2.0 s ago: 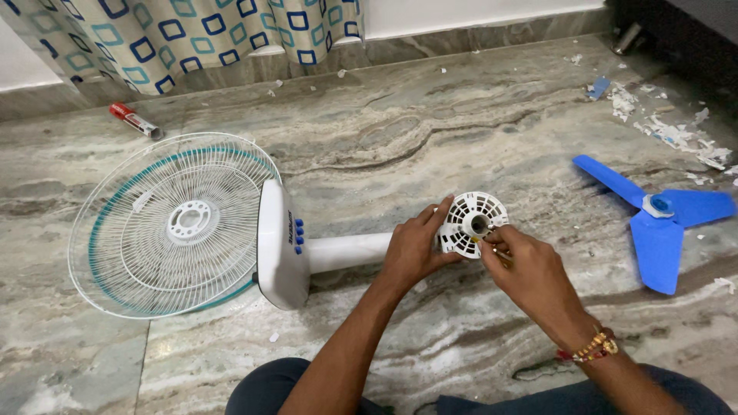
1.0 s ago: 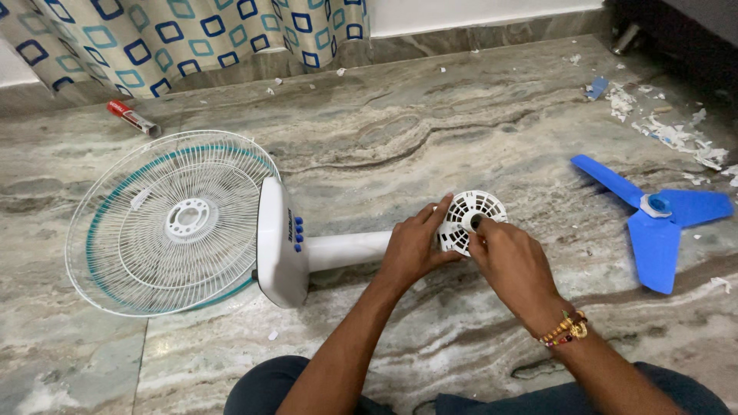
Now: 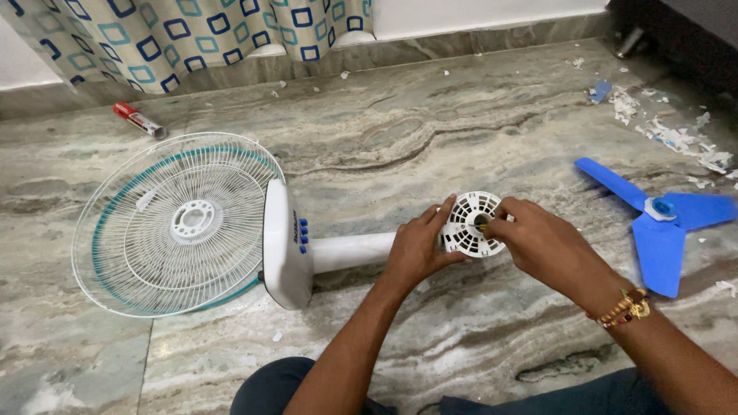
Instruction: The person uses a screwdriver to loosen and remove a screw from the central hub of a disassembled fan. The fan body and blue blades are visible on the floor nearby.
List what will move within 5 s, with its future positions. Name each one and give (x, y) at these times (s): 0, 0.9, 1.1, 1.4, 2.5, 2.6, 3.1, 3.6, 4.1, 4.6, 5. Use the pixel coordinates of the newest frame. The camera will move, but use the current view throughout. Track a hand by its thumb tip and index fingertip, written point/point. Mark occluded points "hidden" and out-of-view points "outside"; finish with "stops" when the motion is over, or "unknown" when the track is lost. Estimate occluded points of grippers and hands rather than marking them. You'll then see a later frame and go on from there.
yellow-handled screwdriver: (484, 229) (492, 241) (491, 240) (493, 239) (487, 234) (487, 235) (492, 232) (497, 228) (502, 224) (491, 241) (489, 242)
right hand: (511, 241)/(490, 232) (484, 243)/(491, 235) (485, 243)/(495, 237) (486, 243)/(496, 237) (487, 240)/(490, 226) (484, 240)/(489, 228) (487, 233)/(478, 228) (511, 235)/(487, 229) (500, 231)/(500, 218) (485, 243)/(492, 231) (482, 244)/(490, 237)

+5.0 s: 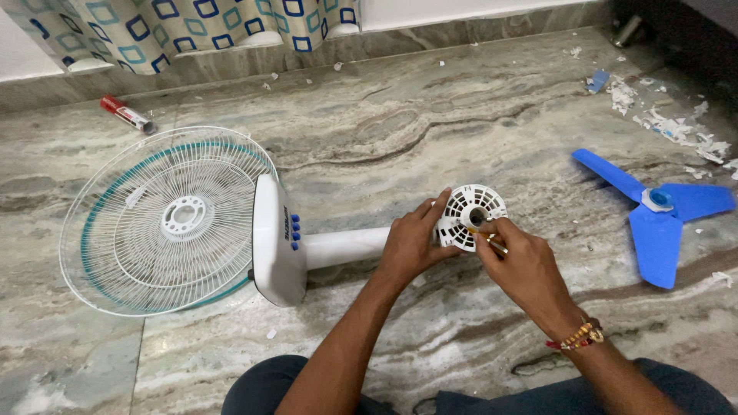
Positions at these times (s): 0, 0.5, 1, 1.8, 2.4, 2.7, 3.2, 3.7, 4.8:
yellow-handled screwdriver: (484, 236) (483, 237) (460, 221) (481, 226) (491, 239) (486, 238) (472, 231) hidden (503, 233)
right hand: (478, 238)/(486, 231) (476, 237)/(484, 232) (487, 237)/(479, 228) (509, 244)/(480, 227) (486, 245)/(490, 231) (482, 244)/(487, 231) (471, 240)/(477, 230) (460, 231)/(455, 224) (502, 243)/(506, 226)

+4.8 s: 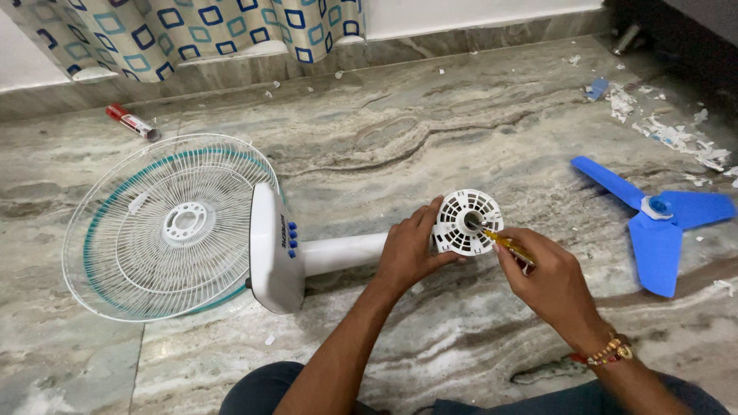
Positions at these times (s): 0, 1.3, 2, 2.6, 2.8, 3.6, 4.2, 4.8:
yellow-handled screwdriver: (500, 240) (490, 249) (482, 237) (474, 234) (481, 234) (509, 237) (529, 247) (522, 234)
right hand: (500, 250)/(504, 233) (485, 253)/(489, 242) (486, 251)/(482, 233) (485, 243)/(478, 231) (473, 239)/(460, 233) (507, 246)/(509, 228) (523, 258)/(533, 242) (515, 235)/(519, 224)

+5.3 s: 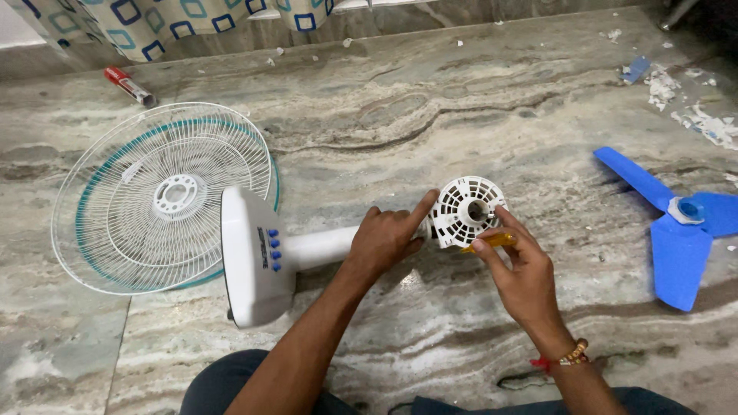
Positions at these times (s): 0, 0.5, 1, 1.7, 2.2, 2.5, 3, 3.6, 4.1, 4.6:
yellow-handled screwdriver: (490, 241) (490, 234) (487, 252) (513, 247) (514, 248) (504, 247) (507, 240) (506, 230) stops
left hand: (420, 244)/(433, 191) (409, 221)/(431, 184) (446, 250)/(433, 190) (441, 257)/(445, 198) (439, 260)/(442, 190) (427, 257)/(428, 207) (420, 256)/(428, 205) (426, 255)/(426, 204) (403, 248)/(396, 223) (411, 247)/(398, 225)
right hand: (479, 245)/(479, 235) (475, 238)/(476, 229) (473, 256)/(481, 243) (504, 249)/(511, 238) (519, 235)/(503, 230) (507, 232)/(494, 230) (511, 226)/(493, 220) (519, 218)/(496, 212) stops

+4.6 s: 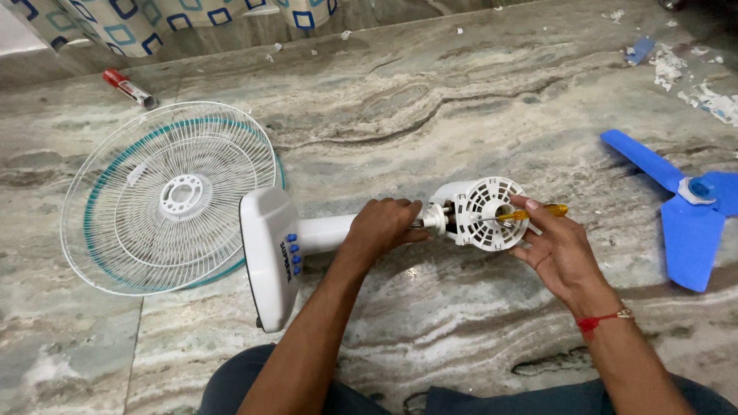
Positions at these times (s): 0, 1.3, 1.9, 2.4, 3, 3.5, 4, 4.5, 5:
yellow-handled screwdriver: (524, 213) (520, 212) (546, 207) (525, 226) (519, 225) (519, 224) (505, 215) (510, 221) (525, 222)
left hand: (426, 238)/(412, 217) (460, 257)/(445, 186) (467, 245)/(456, 180) stops
right hand: (533, 206)/(510, 202) (532, 203)/(514, 202) (563, 201)/(551, 198) (527, 231)/(545, 211) (521, 230)/(537, 215) (517, 229)/(532, 214) (537, 227)/(519, 206) (519, 226)/(521, 214) (526, 229)/(532, 211)

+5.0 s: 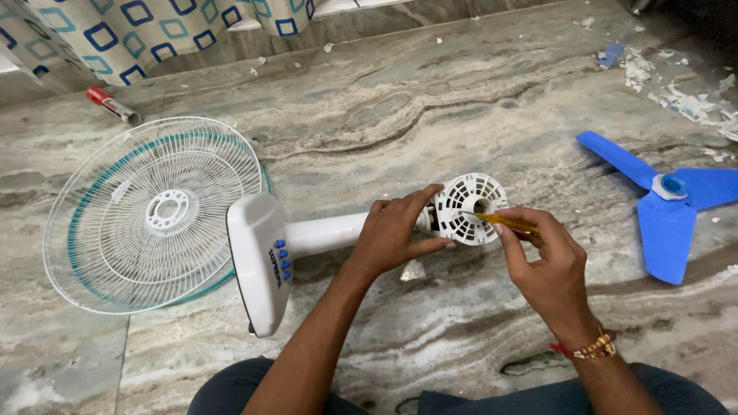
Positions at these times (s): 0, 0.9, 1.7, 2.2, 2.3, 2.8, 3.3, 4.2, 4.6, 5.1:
yellow-handled screwdriver: (502, 221) (496, 225) (486, 220) (493, 217) (491, 216) (495, 216) (504, 223) (493, 225) (496, 225) (486, 215)
right hand: (504, 228)/(508, 210) (494, 234)/(500, 217) (491, 230)/(491, 215) (507, 224)/(486, 200) (500, 222)/(494, 203) (488, 216)/(496, 206) (501, 223)/(511, 213) (487, 228)/(493, 219) (489, 226)/(495, 218) (493, 221)/(488, 199)

